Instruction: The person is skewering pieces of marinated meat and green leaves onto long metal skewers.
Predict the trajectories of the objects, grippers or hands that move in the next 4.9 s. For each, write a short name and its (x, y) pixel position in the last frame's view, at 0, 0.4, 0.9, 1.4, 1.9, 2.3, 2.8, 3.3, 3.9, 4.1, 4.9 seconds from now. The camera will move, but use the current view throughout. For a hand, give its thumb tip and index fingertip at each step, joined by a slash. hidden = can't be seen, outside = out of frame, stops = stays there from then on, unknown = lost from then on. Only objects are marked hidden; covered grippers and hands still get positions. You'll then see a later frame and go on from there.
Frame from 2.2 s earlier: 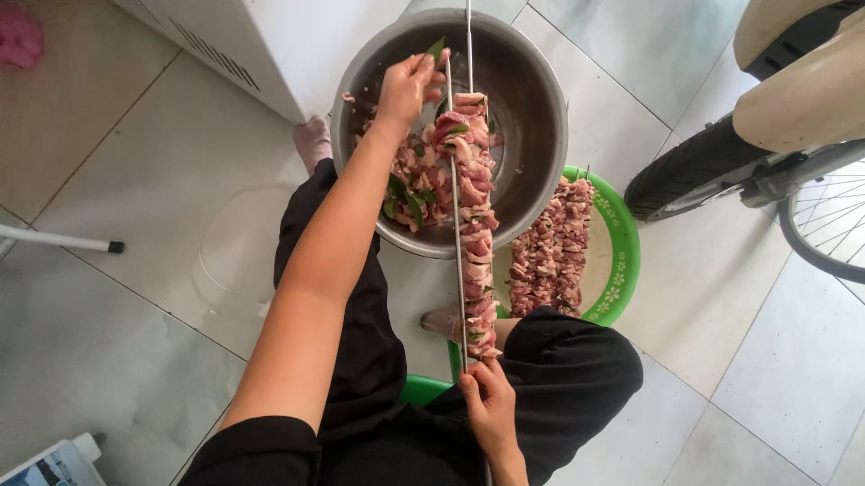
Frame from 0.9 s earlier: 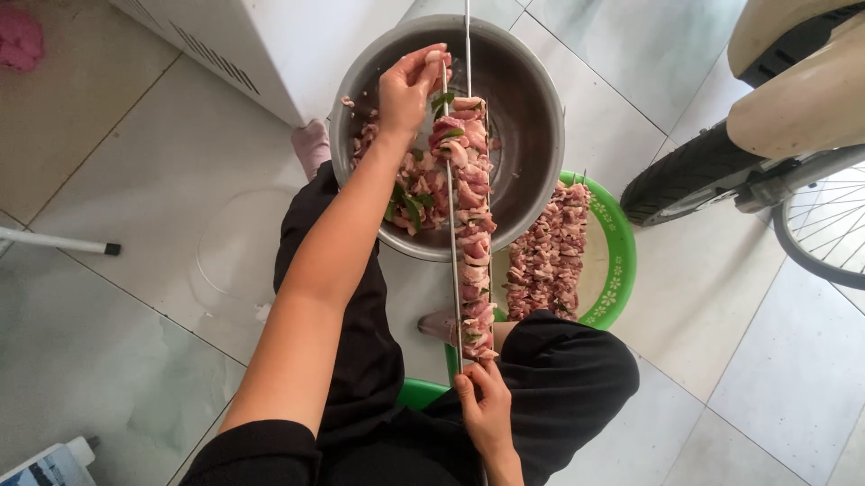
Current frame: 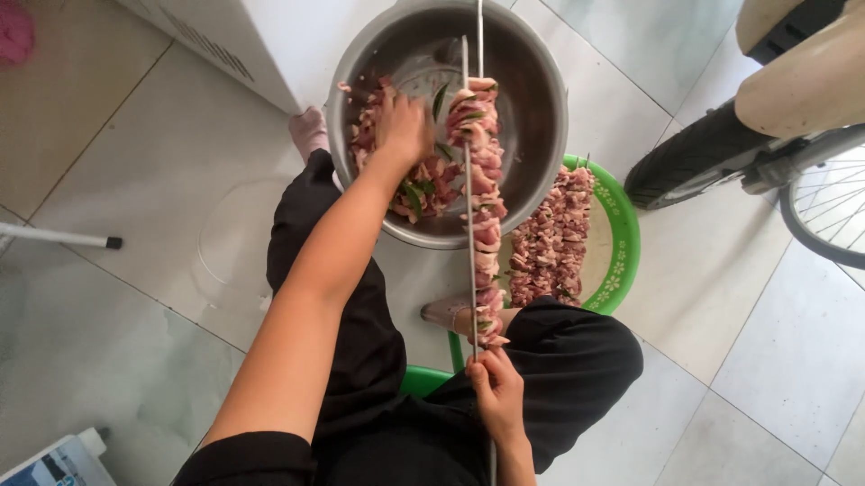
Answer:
piece of raw meat: hidden (414, 97) (434, 35) (449, 87) hidden hidden hidden hidden hidden hidden hidden
piece of raw meat: hidden hidden hidden hidden (438, 48) (450, 92) (441, 92) hidden hidden hidden hidden
piece of raw meat: hidden hidden hidden hidden hidden hidden hidden (427, 32) (432, 88) hidden hidden
left hand: (434, 110)/(427, 97) (418, 98)/(411, 94) (427, 39)/(429, 35) (436, 103)/(434, 73) (426, 53)/(437, 26) (448, 89)/(464, 82) (417, 134)/(406, 122) (426, 38)/(426, 13) (424, 87)/(424, 66) (414, 75)/(414, 102) (435, 65)/(454, 63)

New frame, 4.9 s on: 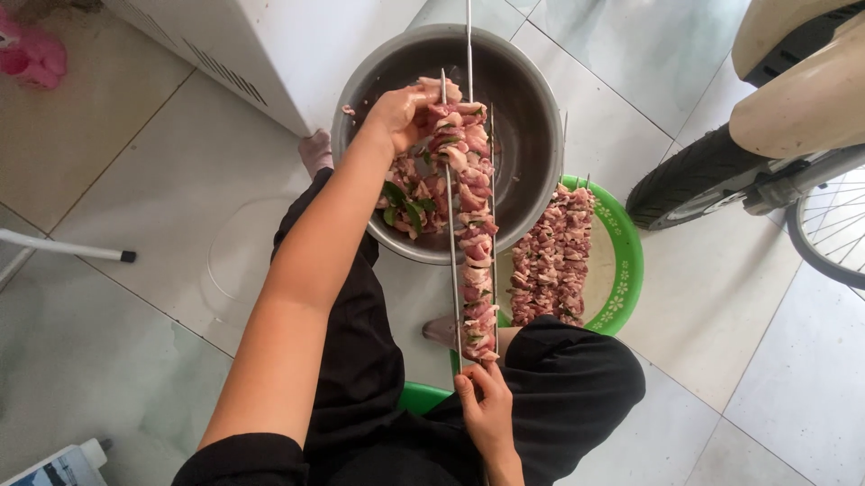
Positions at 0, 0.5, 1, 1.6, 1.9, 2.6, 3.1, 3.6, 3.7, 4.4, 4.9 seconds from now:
piece of raw meat: (441, 92) (451, 87) (458, 115) (453, 123) (452, 123) (453, 123) hidden hidden hidden hidden hidden
green leaf: hidden hidden hidden (451, 83) (448, 81) (458, 67) (481, 104) (460, 106) (456, 109) hidden hidden
green leaf: hidden hidden hidden (434, 134) (434, 134) (434, 134) (436, 112) (448, 86) (450, 75) (465, 102) (459, 117)
left hand: (438, 92)/(456, 90) (442, 80)/(460, 84) (435, 164)/(436, 152) (442, 83)/(456, 75) (442, 79)/(456, 72) (452, 69)/(453, 64) (436, 123)/(432, 108) (443, 91)/(445, 81) (446, 81)/(450, 74) (463, 88)/(475, 89) (426, 184)/(419, 167)
right hand: (457, 374)/(462, 380) (461, 376)/(464, 385) (463, 380)/(465, 389) (459, 378)/(463, 386) (458, 379)/(463, 387) (458, 379)/(463, 386) (478, 388)/(476, 405) (465, 381)/(466, 388) (463, 382)/(465, 389) (468, 384)/(469, 391) (464, 377)/(468, 382)

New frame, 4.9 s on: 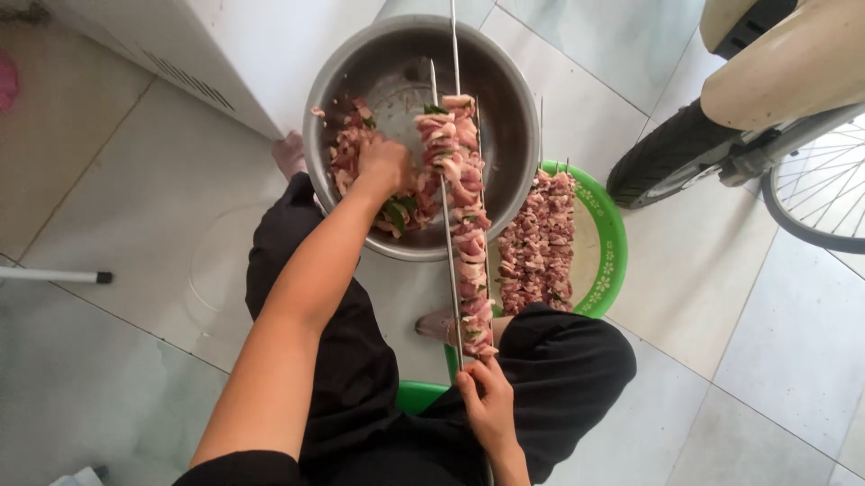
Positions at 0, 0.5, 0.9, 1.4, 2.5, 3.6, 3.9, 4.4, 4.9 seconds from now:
piece of raw meat: hidden (423, 67) (425, 86) hidden hidden hidden hidden hidden hidden
piece of raw meat: hidden hidden hidden (429, 79) (447, 101) hidden hidden hidden hidden
piece of raw meat: hidden hidden hidden hidden hidden (412, 64) (428, 86) hidden hidden
left hand: (407, 180)/(399, 162) (412, 72)/(418, 62) (429, 96)/(440, 92) (417, 76)/(433, 68) (429, 173)/(418, 164) (409, 62)/(413, 64) (425, 75)/(432, 86) (436, 181)/(425, 172) (404, 67)/(403, 49)
right hand: (460, 373)/(464, 378) (453, 370)/(460, 375) (458, 371)/(463, 376) (455, 374)/(461, 378) (470, 370)/(470, 381) (452, 375)/(459, 380) (461, 374)/(465, 380) (476, 365)/(476, 381) (453, 374)/(460, 381)

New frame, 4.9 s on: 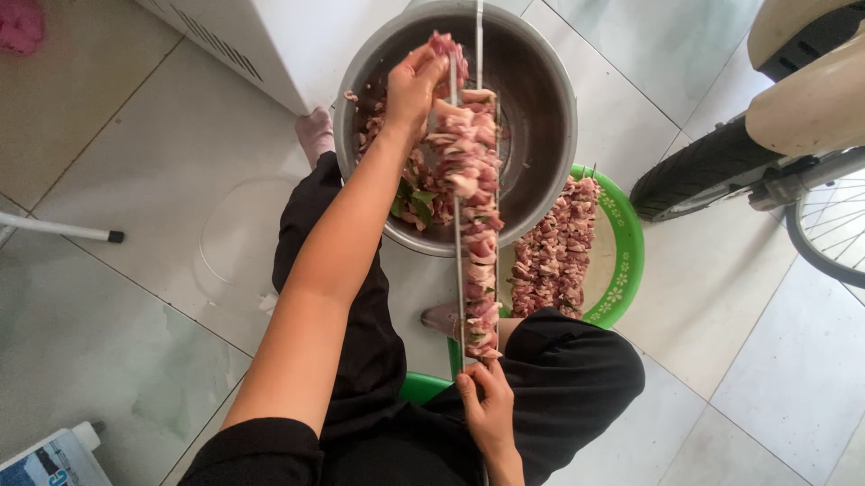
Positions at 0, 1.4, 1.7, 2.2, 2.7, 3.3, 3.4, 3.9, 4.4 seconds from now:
three-pronged metal skewer with meat: (480, 223) (485, 225) (500, 218) (489, 220) (481, 224) stops
piece of raw meat: hidden hidden hidden hidden (451, 66) (424, 66) (435, 73) (438, 78) (436, 69)
left hand: (442, 56)/(442, 36) (446, 57)/(453, 52) (465, 91)/(468, 89) (453, 129)/(447, 122) (447, 55)/(456, 47) (429, 61)/(420, 62) (432, 53)/(433, 48) (421, 66)/(426, 65) (438, 56)/(446, 46)
right hand: (460, 373)/(465, 381) (466, 374)/(469, 380) (482, 370)/(481, 381) (474, 370)/(474, 379) (459, 374)/(465, 380) stops

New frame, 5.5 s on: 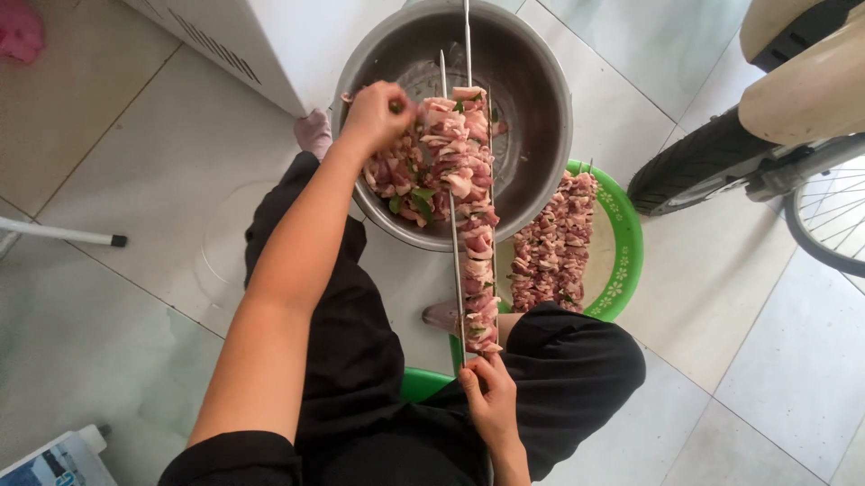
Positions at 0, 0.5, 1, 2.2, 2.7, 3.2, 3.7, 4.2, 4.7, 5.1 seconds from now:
three-pronged metal skewer with meat: (476, 219) (474, 218) (475, 218) (499, 216) (482, 225) (489, 217) stops
piece of raw meat: hidden (440, 61) (442, 92) hidden hidden hidden hidden hidden hidden hidden
piece of raw meat: hidden hidden hidden hidden hidden (440, 55) (461, 55) (453, 61) (456, 60) (468, 88)
left hand: (416, 110)/(409, 116) (437, 54)/(451, 50) (416, 96)/(421, 88) (425, 127)/(430, 116) (450, 110)/(451, 104) (439, 50)/(441, 30) (456, 39)/(472, 36) (435, 52)/(446, 37) (454, 47)/(459, 30) (463, 70)/(476, 67)
right hand: (461, 368)/(466, 374) (461, 369)/(465, 372) (463, 368)/(466, 374) (503, 368)/(488, 377) (482, 378)/(469, 384) (469, 366)/(471, 375) stops

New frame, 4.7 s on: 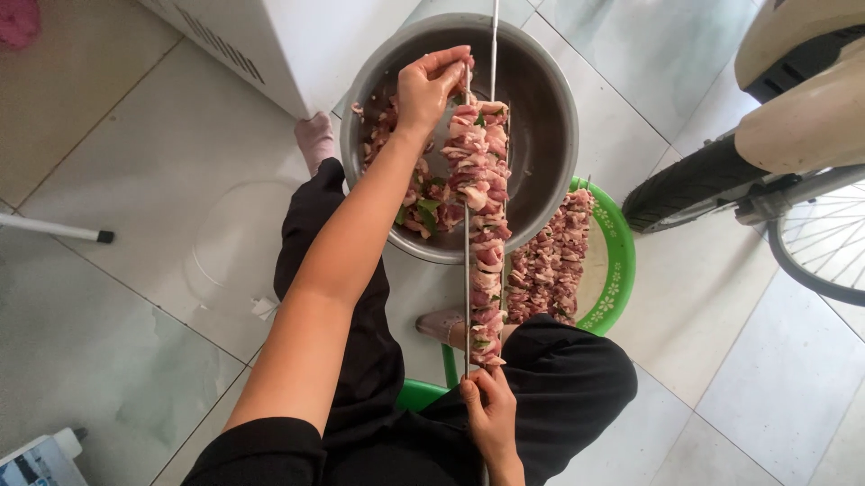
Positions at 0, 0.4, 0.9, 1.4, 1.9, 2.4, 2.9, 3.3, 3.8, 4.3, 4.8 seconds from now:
piece of raw meat: (462, 77) (474, 105) hidden hidden hidden hidden hidden hidden hidden hidden hidden
piece of raw meat: hidden hidden hidden hidden hidden hidden hidden hidden hidden (426, 81) (431, 101)
left hand: (461, 64)/(467, 48) (470, 87)/(483, 86) (437, 112)/(450, 126) (435, 245)/(452, 256) (431, 279)/(455, 277) (425, 248)/(444, 264) (432, 221)/(442, 219) (416, 211)/(409, 203) (456, 195)/(460, 185) (426, 71)/(433, 64) (425, 96)/(438, 90)
right hand: (464, 379)/(468, 389) (468, 382)/(471, 389) (457, 375)/(461, 375) (457, 363)/(465, 359) (454, 358)/(464, 352) (455, 363)/(459, 354) (465, 375)/(471, 366) (507, 381)/(498, 393) (486, 381)/(482, 370) (464, 389)/(473, 376) (461, 385)/(469, 375)

